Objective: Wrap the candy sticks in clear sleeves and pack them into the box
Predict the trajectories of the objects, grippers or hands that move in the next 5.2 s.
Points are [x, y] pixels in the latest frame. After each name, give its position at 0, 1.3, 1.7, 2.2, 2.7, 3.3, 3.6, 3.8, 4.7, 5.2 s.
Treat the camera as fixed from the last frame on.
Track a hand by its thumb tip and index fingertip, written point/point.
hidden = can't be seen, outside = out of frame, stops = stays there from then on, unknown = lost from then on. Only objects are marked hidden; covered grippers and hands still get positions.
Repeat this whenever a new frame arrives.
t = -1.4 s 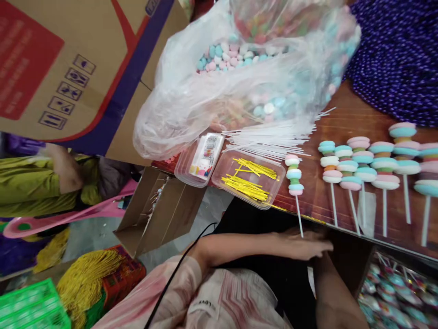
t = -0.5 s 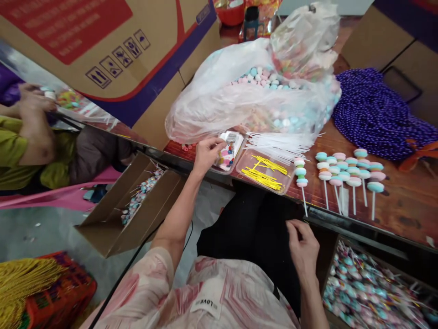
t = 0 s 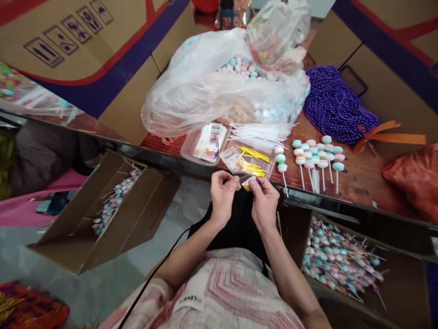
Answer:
pastel candy stick with green layer: [281, 161] [281, 161] [281, 161] [281, 159] [281, 184] [269, 192] [264, 187] [262, 187] [256, 181] [253, 182]
clear printed sleeve: [236, 165] [248, 186] [251, 186] [243, 170] [245, 166] [242, 169] [247, 171] [246, 169] [248, 166] [244, 166]
left hand: [240, 176]/[235, 175] [249, 180]/[246, 183] [248, 178]/[243, 182] [233, 162]/[234, 168] [232, 155]/[233, 163] [241, 161]/[238, 165] [246, 164]/[243, 168] [256, 171]/[248, 169] [259, 176]/[255, 173] [254, 174]/[251, 173]
right hand: [250, 179]/[250, 180] [269, 187]/[264, 197] [278, 183]/[272, 193] [287, 172]/[284, 175] [287, 200]/[285, 202] [282, 205]/[281, 206] [275, 202]/[271, 202] [272, 202]/[266, 201] [263, 195]/[259, 203] [259, 196]/[258, 206]

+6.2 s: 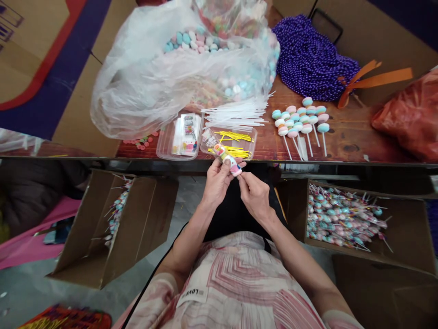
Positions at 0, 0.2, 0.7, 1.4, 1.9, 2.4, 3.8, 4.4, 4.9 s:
pastel candy stick with green layer: [229, 162] [229, 163] [228, 166] [225, 162] [222, 157] [208, 156] [197, 141] [230, 146] [236, 154]
clear printed sleeve: [221, 152] [219, 152] [220, 159] [222, 159] [221, 156] [208, 156] [196, 139] [231, 144] [236, 152]
yellow twist tie: hidden hidden hidden hidden hidden hidden [219, 123] [218, 160] [230, 173]
left hand: [230, 157]/[232, 157] [226, 155]/[229, 157] [227, 159]/[228, 162] [233, 164]/[234, 164] [235, 165]/[239, 165] [224, 170]/[230, 164] [200, 156]/[194, 159] [225, 164]/[221, 166] [232, 168]/[229, 173]
right hand: [240, 177]/[236, 181] [241, 177]/[238, 174] [241, 177]/[236, 177] [239, 175]/[238, 183] [237, 180]/[238, 192] [228, 171]/[228, 184] [225, 127]/[225, 130] [227, 165]/[227, 171] [234, 171]/[237, 176]

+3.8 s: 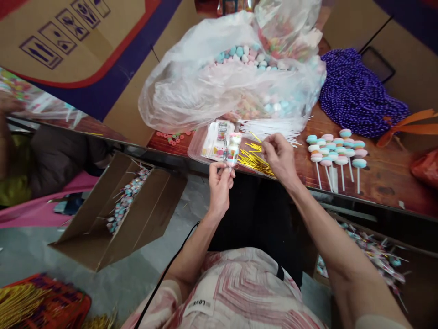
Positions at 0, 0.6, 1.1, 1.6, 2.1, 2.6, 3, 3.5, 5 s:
pastel candy stick with green layer: [233, 152] [267, 165] [271, 174] [282, 180] [277, 176] [293, 184] [306, 210] [362, 233] hidden
clear printed sleeve: [233, 150] [268, 163] [272, 172] [283, 178] [278, 174] [294, 182] [305, 207] [365, 231] hidden
yellow twist tie: [257, 139] [250, 176] [262, 193] [270, 195] [271, 199] [282, 200] [307, 222] [342, 241] hidden
clear printed sleeve: hidden hidden hidden hidden hidden hidden hidden [231, 143] [273, 189]
left hand: [233, 168]/[225, 169] [259, 182]/[252, 182] [264, 187]/[259, 191] unknown
right hand: [262, 144]/[261, 147] [259, 182]/[257, 188] [267, 191]/[268, 197] [271, 195]/[274, 196] [276, 201]/[269, 199] [287, 204]/[282, 207] [312, 225]/[307, 228] [343, 245]/[336, 247] [290, 195]/[286, 208]

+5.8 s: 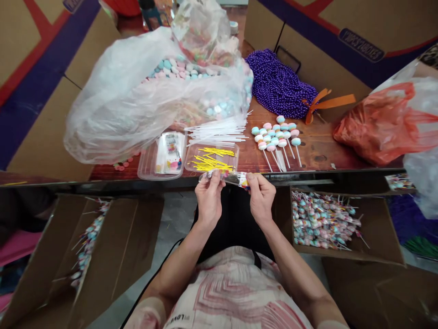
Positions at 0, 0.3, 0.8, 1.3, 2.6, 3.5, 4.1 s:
pastel candy stick with orange layer: [259, 140] [259, 140] [258, 139] [248, 165] [241, 180] [245, 179] [244, 179]
clear printed sleeve: [228, 177] [232, 171] [211, 163] [205, 164] [205, 164] [206, 165] [209, 164]
left hand: [221, 171]/[220, 174] [219, 164]/[216, 171] [201, 152]/[199, 159] [193, 151]/[192, 157] [195, 152]/[194, 159] [196, 153]/[196, 160] [199, 154]/[197, 160]
right hand: [249, 174]/[249, 189] [262, 160]/[258, 168] [266, 154]/[263, 156] [265, 180]/[263, 183] [262, 192]/[261, 194] stops

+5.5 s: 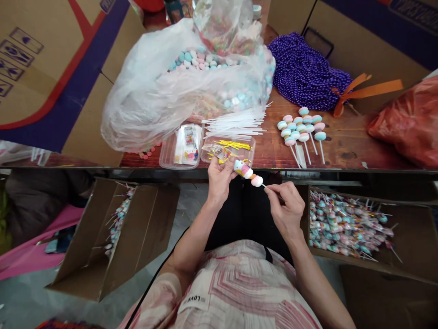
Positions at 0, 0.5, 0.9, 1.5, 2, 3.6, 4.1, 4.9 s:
pastel candy stick with orange layer: [248, 174] [245, 171] [233, 162] [222, 162] [193, 168] [239, 161] [244, 168] [248, 166]
clear printed sleeve: [229, 160] [235, 160] [232, 161] [223, 163] [193, 168] [239, 159] [245, 165] [249, 164]
yellow twist tie: hidden hidden hidden hidden hidden [226, 172] [238, 186] [246, 188]
left hand: [236, 155]/[231, 155] [245, 161]/[247, 165] [238, 160]/[243, 162] [237, 174]/[242, 174] [199, 178]/[205, 169] [232, 175]/[227, 178] [241, 180]/[238, 185] [248, 183]/[243, 184]
right hand: [269, 188]/[266, 192] [259, 187]/[256, 195] [254, 190]/[252, 198] [238, 193]/[239, 203] [212, 187]/[214, 198] [233, 177]/[234, 183] [240, 182]/[244, 186] [247, 186]/[240, 187]

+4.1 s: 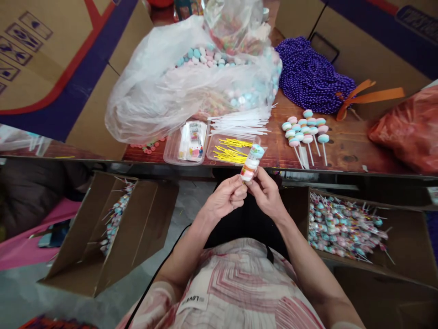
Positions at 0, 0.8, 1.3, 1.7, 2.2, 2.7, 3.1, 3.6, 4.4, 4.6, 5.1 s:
pastel candy stick with orange layer: [251, 165] [254, 164] [270, 203] [293, 187] hidden hidden hidden hidden hidden hidden hidden
clear printed sleeve: [252, 163] [255, 162] [270, 203] [293, 185] hidden hidden hidden hidden hidden hidden hidden
yellow twist tie: [244, 183] [251, 185] [277, 192] [293, 206] hidden hidden hidden hidden hidden hidden hidden
clear printed sleeve: hidden hidden hidden [201, 135] [201, 135] [193, 141] [247, 165] [248, 178] [254, 172] [254, 161] [238, 148]
left hand: [248, 177]/[244, 182] [255, 180]/[248, 182] [263, 180]/[269, 199] [301, 204]/[300, 209] [205, 142]/[207, 133] [190, 136]/[188, 139] [243, 170]/[236, 173] [250, 171]/[245, 176] [245, 163]/[239, 166] [236, 154]/[233, 159] [223, 138]/[221, 147]
right hand: [247, 180]/[250, 184] [253, 184]/[245, 185] [279, 191]/[277, 198] [291, 213]/[285, 216] [307, 202]/[306, 202] [259, 188]/[256, 187] [246, 169]/[248, 172] [259, 175]/[259, 189] [268, 175]/[270, 192] [287, 161]/[280, 177] [297, 151]/[294, 153]

